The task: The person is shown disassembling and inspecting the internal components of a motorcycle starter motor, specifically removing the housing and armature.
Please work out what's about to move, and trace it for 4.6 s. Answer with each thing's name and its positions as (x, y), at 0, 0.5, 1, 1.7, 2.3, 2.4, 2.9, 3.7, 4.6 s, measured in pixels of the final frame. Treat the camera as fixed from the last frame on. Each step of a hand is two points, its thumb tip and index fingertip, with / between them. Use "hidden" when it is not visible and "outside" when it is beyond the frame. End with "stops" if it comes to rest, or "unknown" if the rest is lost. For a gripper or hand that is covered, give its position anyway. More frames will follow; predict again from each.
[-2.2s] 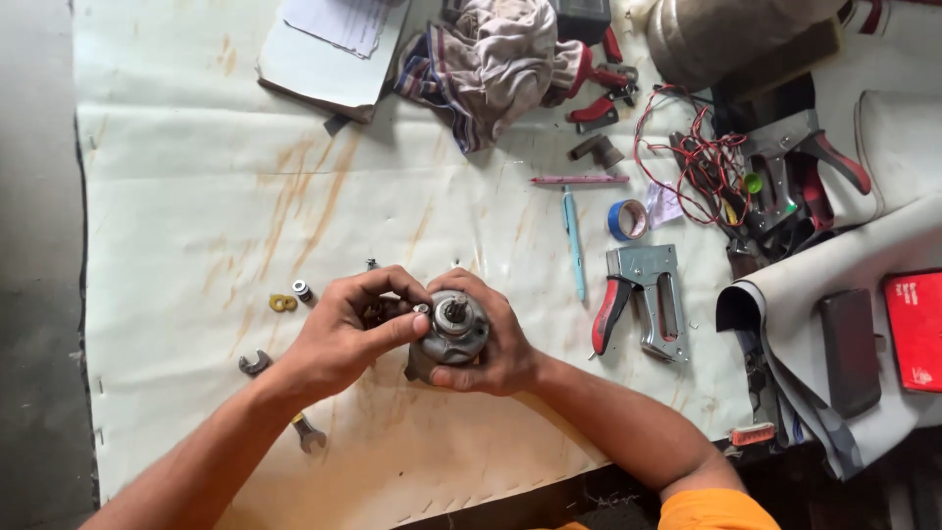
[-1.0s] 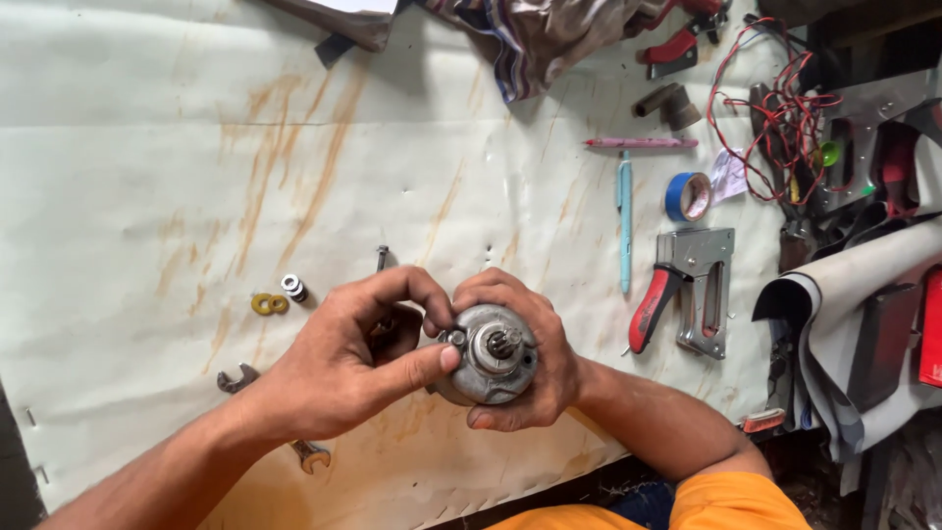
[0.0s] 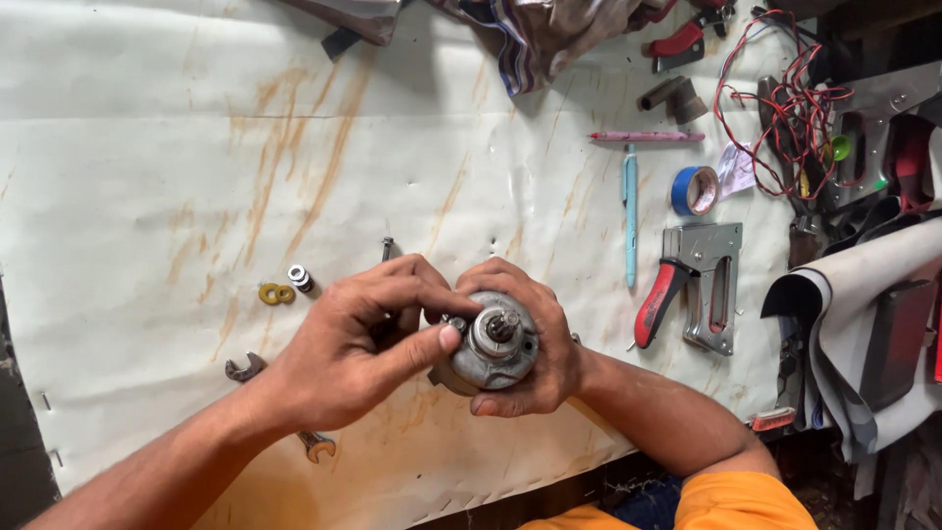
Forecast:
starter motor body with armature: (480, 347) (479, 355) (477, 366) (477, 361) (481, 379) (480, 374) (477, 349) (484, 355) (457, 388)
round metal motor end cap: (490, 340) (491, 329) (486, 332) (488, 327) (516, 378) (515, 373) (484, 330) (484, 341) (455, 383)
long steel bolt: (456, 325) (446, 310) (441, 327) (357, 314) (375, 285) stops
left hand: (454, 343)/(469, 318) (445, 312)/(451, 284) (429, 260)/(430, 240) (382, 242)/(373, 234) (358, 225)/(346, 227) (360, 232)/(342, 233) (369, 255)/(337, 239) (437, 397)/(427, 270) (439, 469)/(483, 333)
right hand: (475, 409)/(461, 293) (475, 400)/(461, 291) (468, 405)/(458, 295) (474, 403)/(459, 291) (501, 427)/(479, 326) (499, 426)/(477, 325) (464, 408)/(465, 288) (465, 417)/(469, 294) (441, 438)/(443, 356)

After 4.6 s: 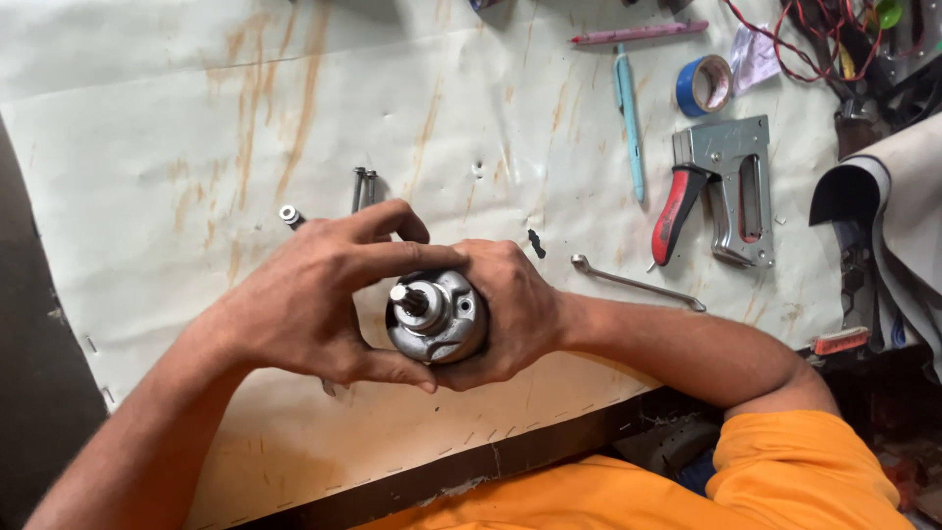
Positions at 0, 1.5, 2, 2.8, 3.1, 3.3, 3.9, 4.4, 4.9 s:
starter motor body with armature: (439, 321) (438, 323) (435, 324) (434, 347) (434, 353) (441, 365) stops
round metal motor end cap: (434, 315) (356, 266) (343, 244) (342, 224) (347, 221) (346, 215) (346, 206) (350, 204) (320, 194)
thin steel washer: hidden hidden (431, 322) (426, 346) (426, 351) (428, 354) (428, 354) (423, 360) (387, 368)
dark brown fibre washer: hidden hidden (345, 244) (344, 224) (347, 219) (348, 215) (349, 205) (352, 202) (322, 192)
tabbed metal lock washer: hidden hidden (345, 246) (344, 225) (347, 221) (348, 216) (348, 208) (351, 204) (321, 195)
left hand: (423, 393)/(453, 263) (353, 378)/(394, 215) (352, 355)/(376, 181) (374, 310)/(368, 168) (385, 297)/(369, 164) (387, 288)/(362, 160) (392, 272)/(345, 157) (392, 268)/(345, 158) (374, 252)/(329, 152)
right hand: (432, 370)/(420, 291) (432, 385)/(411, 296) (433, 387)/(408, 296) (457, 414)/(409, 313) (464, 410)/(412, 299) (467, 380)/(425, 300) (461, 365)/(424, 323) (452, 365)/(409, 329) (421, 367)/(392, 330)

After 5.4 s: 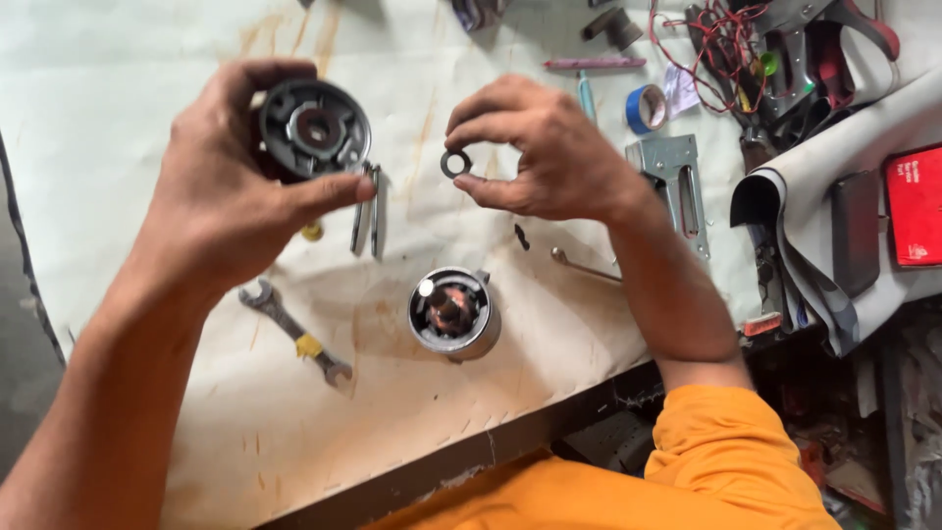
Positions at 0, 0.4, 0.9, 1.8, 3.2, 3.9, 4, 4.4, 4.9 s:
round metal motor end cap: (313, 130) (356, 177) (381, 203) (370, 193) (382, 212) (387, 212) (391, 214) (392, 214) (377, 188)
thin steel washer: (456, 163) (458, 142) (458, 142) hidden hidden hidden hidden hidden hidden
dark brown fibre washer: (315, 130) (359, 174) (386, 199) (439, 142) hidden (473, 142) stops
thin brownish shim washer: hidden hidden hidden (371, 192) (384, 211) (390, 213) (393, 214) (394, 214) (455, 128)
tabbed metal lock washer: (313, 131) (356, 177) (383, 204) (370, 193) (382, 212) (389, 214) (391, 215) (391, 215) (379, 188)
left hand: (372, 191)/(314, 79) (391, 244)/(360, 127) (399, 282)/(388, 164) (396, 272)/(378, 148) (414, 284)/(381, 166) (408, 288)/(386, 161) (408, 287)/(387, 164) (403, 288)/(393, 161) (403, 265)/(383, 140)
right hand: (462, 181)/(457, 149) (462, 184)/(460, 135) (429, 225)/(423, 198) (438, 168)/(448, 147) (416, 233)/(399, 212) (414, 221)/(409, 190) (412, 216)/(410, 196) (410, 208)/(411, 196) (468, 134)/(471, 132)

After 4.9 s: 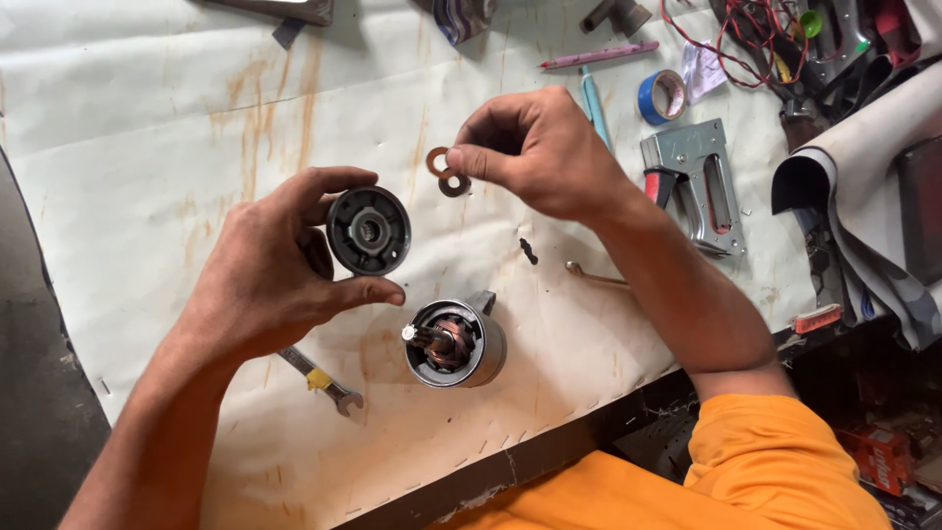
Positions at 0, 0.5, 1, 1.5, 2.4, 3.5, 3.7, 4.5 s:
round metal motor end cap: (368, 231) (364, 227) (363, 233) (376, 236) (399, 250) (396, 254) (398, 260) (357, 242)
thin brownish shim washer: (440, 160) (455, 180) (458, 204) stops
tabbed metal lock washer: (369, 231) (366, 227) (363, 234) (376, 236) (402, 246) (399, 254) (399, 262) (357, 244)
left hand: (400, 300)/(370, 185) (394, 292)/(361, 182) (384, 288)/(359, 188) (392, 290)/(369, 193) (404, 289)/(383, 209) (410, 306)/(389, 213) (409, 308)/(395, 215) (378, 286)/(326, 197)
right hand: (452, 165)/(457, 161) (464, 173)/(467, 162) (467, 202)/(464, 168) (435, 225)/(430, 196) (407, 266)/(404, 219) (419, 257)/(403, 238) (416, 262)/(406, 240) (630, 100)/(648, 62)

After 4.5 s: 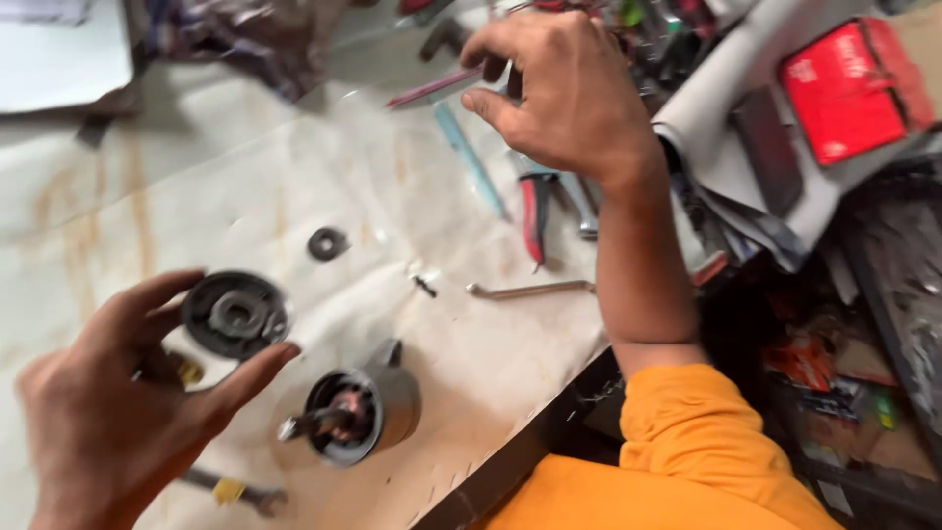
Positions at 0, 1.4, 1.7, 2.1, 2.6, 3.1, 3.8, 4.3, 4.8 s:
round metal motor end cap: (235, 314) (251, 307) (245, 303) (280, 331) (258, 331) (265, 337) (258, 327) stops
tabbed metal lock washer: (237, 315) (249, 309) (238, 309) (273, 336) (251, 332) (261, 337) (257, 326) stops
flat steel blade: hidden hidden hidden hidden hidden outside (323, 199) (309, 239) (295, 280)
left hand: (274, 350)/(185, 278) (295, 349)/(208, 278) (291, 351)/(198, 274) (302, 396)/(256, 284) (277, 393)/(246, 280) (283, 395)/(256, 289) (275, 377)/(251, 292) (292, 378)/(247, 295) (289, 368)/(230, 294)
right hand: (462, 102)/(466, 63) (439, 35)/(456, 10) (459, 13)/(468, 6) (429, 12)/outside (487, 13)/outside outside (334, 202)/(282, 205) (301, 311)/(260, 297) (310, 319)/(263, 309)

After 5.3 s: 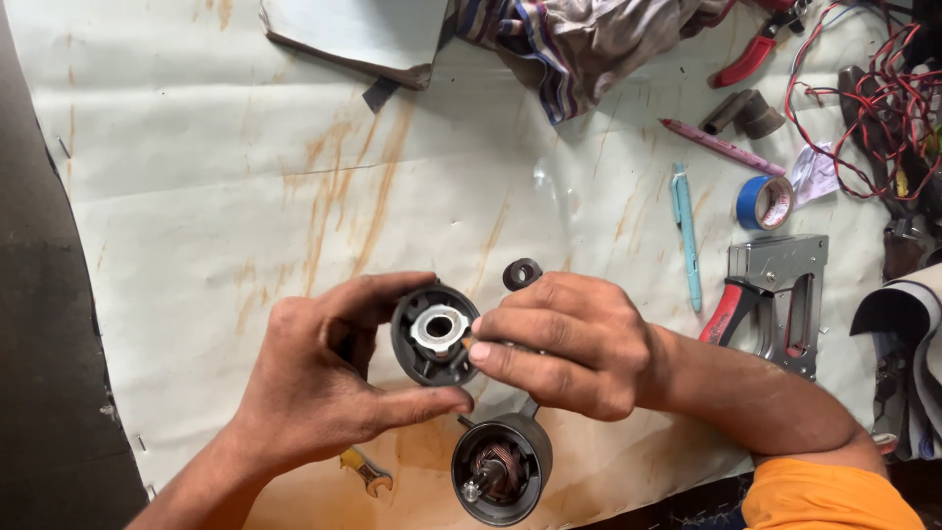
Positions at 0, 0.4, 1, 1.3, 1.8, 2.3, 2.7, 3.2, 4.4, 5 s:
starter motor body with armature: (500, 467) (500, 467) (500, 467) (500, 467) (500, 467) (500, 467) (500, 467) (500, 467) (486, 467) (486, 502)
round metal motor end cap: (437, 334) (456, 361) (437, 345) (423, 328) (377, 296) (374, 281) (371, 291) stops
tabbed metal lock washer: (439, 327) (453, 342) (513, 247) (504, 267) (506, 279) stops
flat steel blade: (469, 342) (508, 297) (563, 235) (530, 243) (594, 235) stops
striped cloth rag: (581, 41) (581, 41) (581, 41) (581, 41) (581, 41) outside outside (873, 115) stops
left hand: (458, 402)/(433, 280) (470, 429)/(452, 295) (452, 407)/(436, 291) (438, 390)/(415, 274) (401, 336)/(347, 228) (395, 283)/(331, 186) (348, 237)/(265, 167) (312, 228)/(250, 178) (505, 513)/(479, 435) (528, 511)/(487, 447)
right hand: (492, 360)/(480, 341) (488, 342)/(488, 323) (525, 239)/(534, 217) (515, 246)/(519, 219) (655, 161)/(698, 86) (853, 14)/outside outside outside (479, 497)/(498, 437) outside

